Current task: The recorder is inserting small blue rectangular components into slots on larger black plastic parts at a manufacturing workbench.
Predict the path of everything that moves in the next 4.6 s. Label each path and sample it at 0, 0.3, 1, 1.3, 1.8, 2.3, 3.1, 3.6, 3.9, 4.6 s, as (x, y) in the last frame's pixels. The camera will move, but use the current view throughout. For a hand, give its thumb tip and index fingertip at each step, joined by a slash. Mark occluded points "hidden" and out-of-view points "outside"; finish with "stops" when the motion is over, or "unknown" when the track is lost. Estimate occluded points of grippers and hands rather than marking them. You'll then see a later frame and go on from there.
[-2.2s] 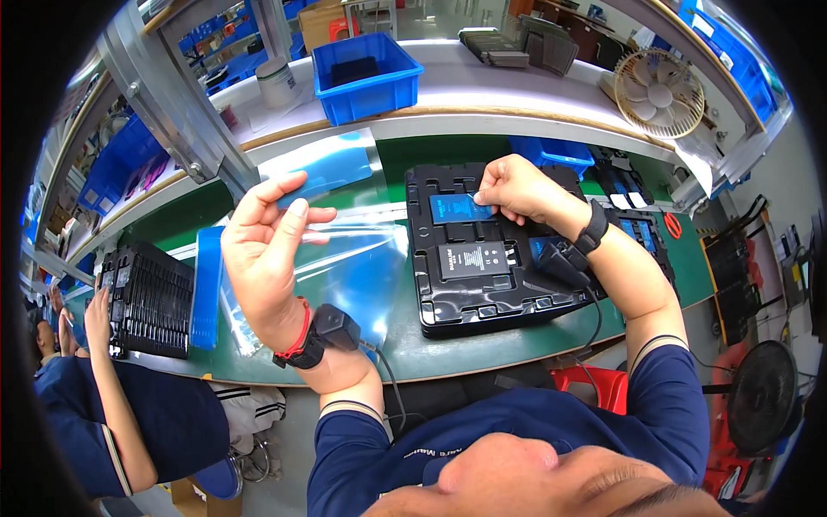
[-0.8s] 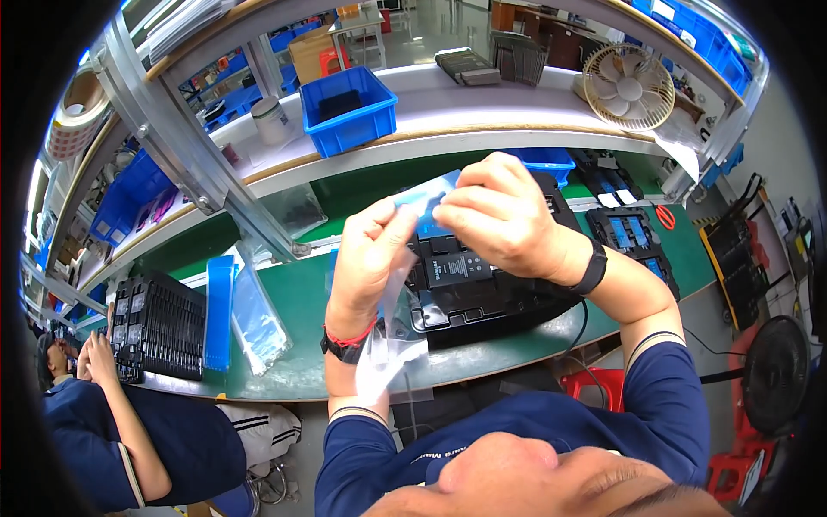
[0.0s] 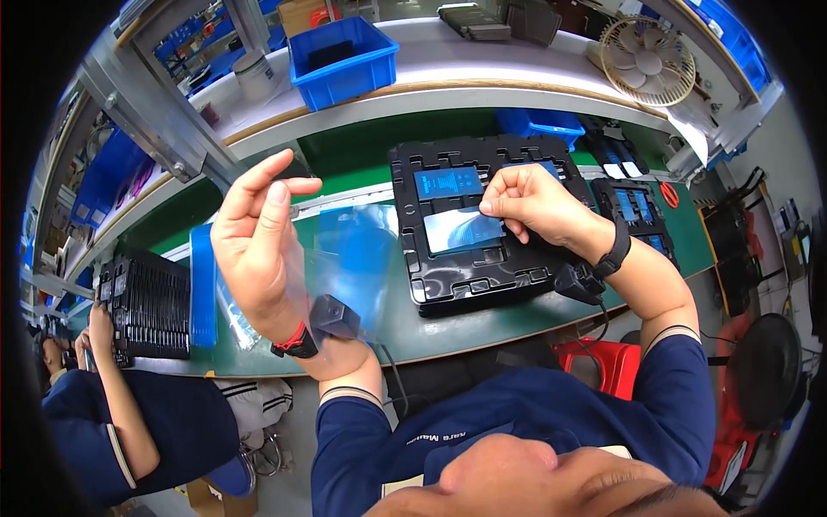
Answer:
clear backing sheet: (317, 278) (317, 277) (326, 267) (328, 262) (412, 295) (631, 315) hidden hidden hidden hidden
black plastic battery tray: (488, 217) (488, 217) (488, 217) (488, 217) (488, 217) (488, 217) (488, 217) (488, 217) (488, 217) (621, 244)
blue protective film: (447, 182) (447, 182) (447, 182) (447, 182) (447, 182) (447, 182) (447, 182) (447, 182) (447, 182) (605, 190)
blue protective film: (463, 229) (464, 230) (466, 233) (463, 234) (468, 230) (468, 230) (468, 230) (468, 230) (468, 230) (587, 243)
left hand: (274, 182)/(283, 148) (302, 179)/(306, 152) (313, 177)/(318, 150) (318, 177)/(321, 151) (398, 189)/(388, 166) (456, 223)/(449, 190) (318, 240)/(312, 209) (381, 237)/(378, 205) (385, 233)/(364, 183) (467, 277)/(445, 210)
right hand: (482, 203)/(490, 207) (482, 207)/(491, 210) (485, 210)/(492, 213) (481, 214)/(488, 216) (494, 278)/(487, 214) (648, 289)/(642, 284) (578, 313)/(573, 316) (615, 325)/(613, 328) (649, 317)/(641, 311) (677, 265)/(668, 242)

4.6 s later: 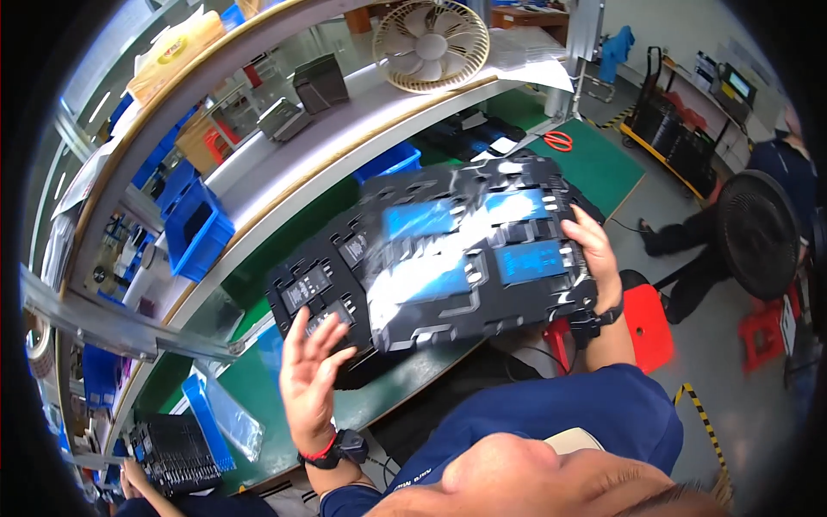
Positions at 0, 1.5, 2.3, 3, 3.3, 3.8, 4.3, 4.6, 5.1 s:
backing sheet with blue films: hidden (302, 367) (287, 372) (299, 391) (283, 344) (316, 301) (236, 329) stops
black plastic battery tray: (478, 248) (549, 200) (533, 207) (498, 247) stops
blue protective film: (420, 217) (521, 182) (504, 186) (511, 194) (511, 194) (511, 194) hidden hidden hidden
blue protective film: (426, 277) (562, 220) (542, 223) (550, 234) (550, 234) (550, 234) hidden hidden hidden
black phone battery: (359, 246) (359, 246) (359, 246) (359, 246) (359, 246) (359, 246) (359, 246) (355, 248) (337, 253)
left hand: (330, 362)/(302, 315) (320, 400)/(296, 393) (285, 405)/(267, 395) (268, 400)/(249, 393) (220, 348)/(178, 331) (331, 343)/(298, 302) (235, 356)/(213, 350) stops
right hand: (566, 224)/(548, 204) (582, 227)/(605, 224) (572, 231)/(605, 215) (367, 411)/(330, 381) (370, 370)/(369, 363) (364, 309)/(360, 255) (392, 223)/(385, 211) (385, 242)/(374, 222) (388, 240)/(381, 231)

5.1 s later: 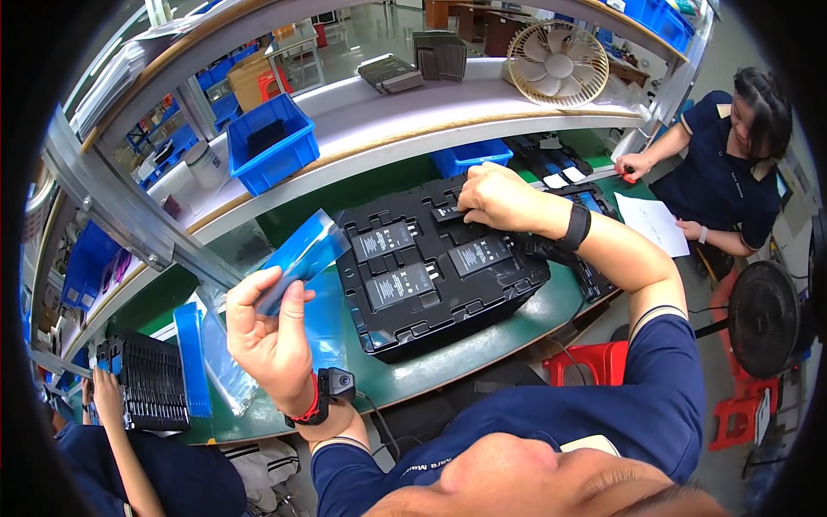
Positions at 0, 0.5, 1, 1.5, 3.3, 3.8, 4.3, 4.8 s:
right hand: (472, 222)/(469, 211) (472, 226)/(464, 214) (499, 259)/(493, 231) (502, 247)/(508, 239) (403, 255)/(400, 253) (409, 247)/(380, 234) (420, 267)/(413, 247) (426, 286)/(428, 260)

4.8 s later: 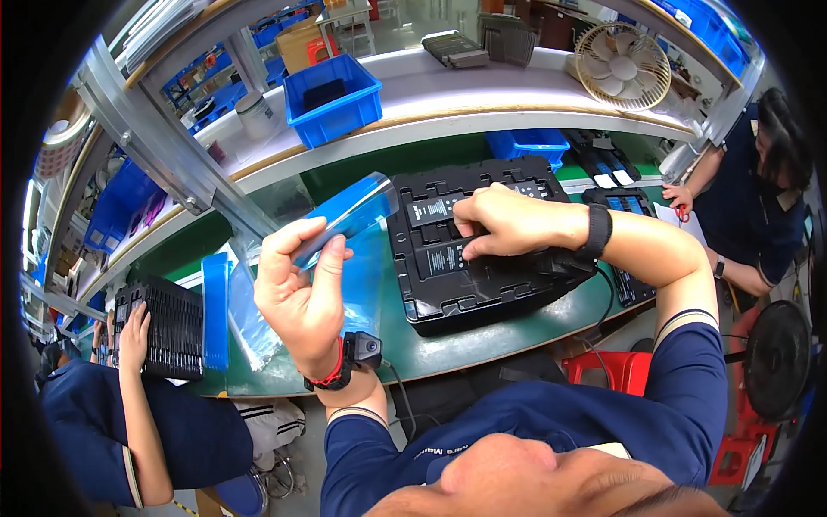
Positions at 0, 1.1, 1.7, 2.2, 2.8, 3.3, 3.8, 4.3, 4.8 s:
backing sheet with blue films: (349, 217) (345, 213) (369, 215) (388, 225) (357, 202) (361, 197) (366, 198) (406, 198) (446, 213)
blue protective film: hidden hidden hidden (421, 217) (516, 188) (515, 194) stops
left hand: (339, 243)/(318, 221) (340, 241)/(315, 219) (356, 228)/(344, 213) (403, 236)/(384, 222) (334, 220)/(326, 192) (344, 217)/(335, 190) (348, 217)/(342, 190) (422, 240)/(429, 210) (440, 238)/(427, 187)
right hand: (475, 261)/(480, 236) (462, 232)/(452, 207) (445, 187)/(432, 153) (460, 205)/(459, 195) (533, 178)/(543, 181) (530, 186)/(540, 188) (527, 191)/(537, 191) (495, 220)/(479, 166) (494, 236)/(498, 217)

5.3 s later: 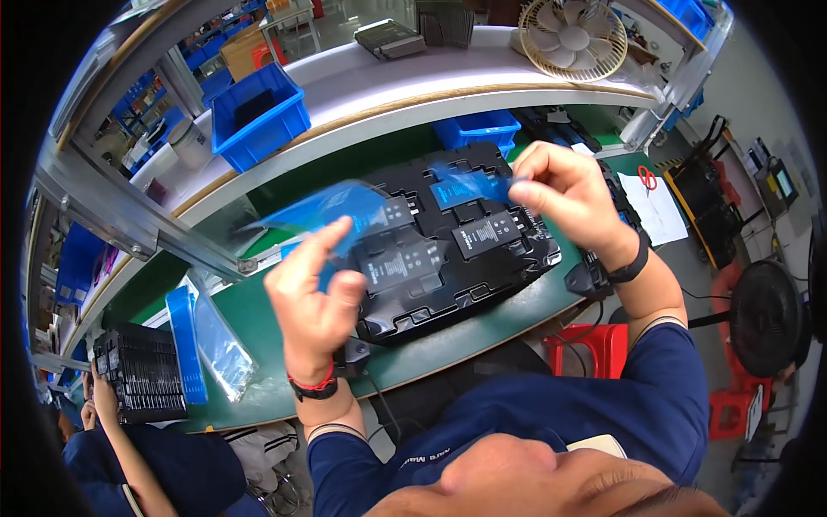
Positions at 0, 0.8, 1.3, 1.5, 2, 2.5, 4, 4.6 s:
backing sheet with blue films: (339, 213) (323, 206) (314, 201) (315, 202) (346, 212) (363, 242) (233, 229) (224, 219)
blue protective film: (476, 182) (486, 232) (485, 236) (485, 237) (473, 241) stops
blue protective film: hidden hidden hidden hidden hidden (356, 234) (376, 213) (377, 218)
right hand: (510, 198)/(520, 195) (505, 217)/(518, 218) (501, 221)/(516, 222) (500, 222)/(513, 225) (457, 225)/(446, 170) (400, 221)/(392, 200) (395, 193)/(406, 193) (393, 199)/(406, 197)

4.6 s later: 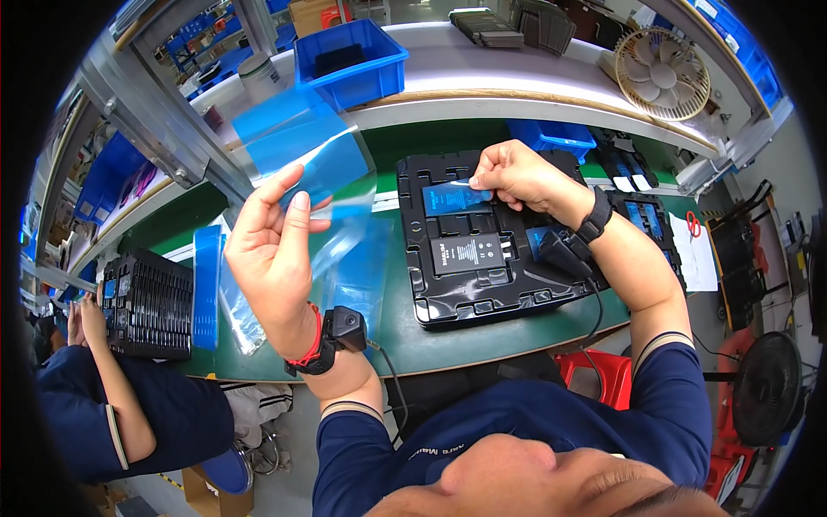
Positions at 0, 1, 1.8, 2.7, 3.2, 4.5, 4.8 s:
backing sheet with blue films: (304, 155) (431, 189) (233, 168) (256, 159) (261, 153) (309, 147) (293, 156)
black plastic battery tray: (499, 230) (499, 230) (499, 230) (499, 230) (499, 230) (517, 206) (507, 199)
black phone battery: (541, 190) (541, 190) (541, 190) (541, 190) (541, 190) (548, 180) (535, 165)
black phone battery: (543, 242) hidden hidden hidden hidden (567, 215) (559, 204)
black phone battery: (456, 199) (456, 199) (456, 199) (456, 199) (456, 199) (471, 180) (452, 182)
black phone battery: (467, 253) (467, 253) (467, 253) (467, 253) (467, 253) (485, 226) (463, 230)
blue protective film: (541, 190) (541, 190) (541, 190) (541, 190) (541, 190) (546, 182) (534, 167)
blue protective film: (540, 242) (540, 242) hidden hidden hidden (565, 220) (558, 208)
blue protective film: (456, 196) hidden (455, 197) (455, 197) (455, 197) (471, 181) (451, 183)
blue protective film: hidden (437, 191) (471, 249) (471, 247) (470, 247) (490, 219) (468, 224)
left hand: (303, 196)/(294, 164) (411, 206)/(414, 171) (234, 201)/(218, 182) (257, 196)/(245, 174) (265, 191)/(252, 168) (320, 181)/(315, 153) (315, 185)/(309, 157)
right hand: (471, 183)/(483, 184) (473, 198)/(465, 176) (491, 239)/(502, 245) (486, 236)/(497, 239) (481, 240)/(495, 242) (598, 212)/(609, 214) (605, 191)/(603, 179)

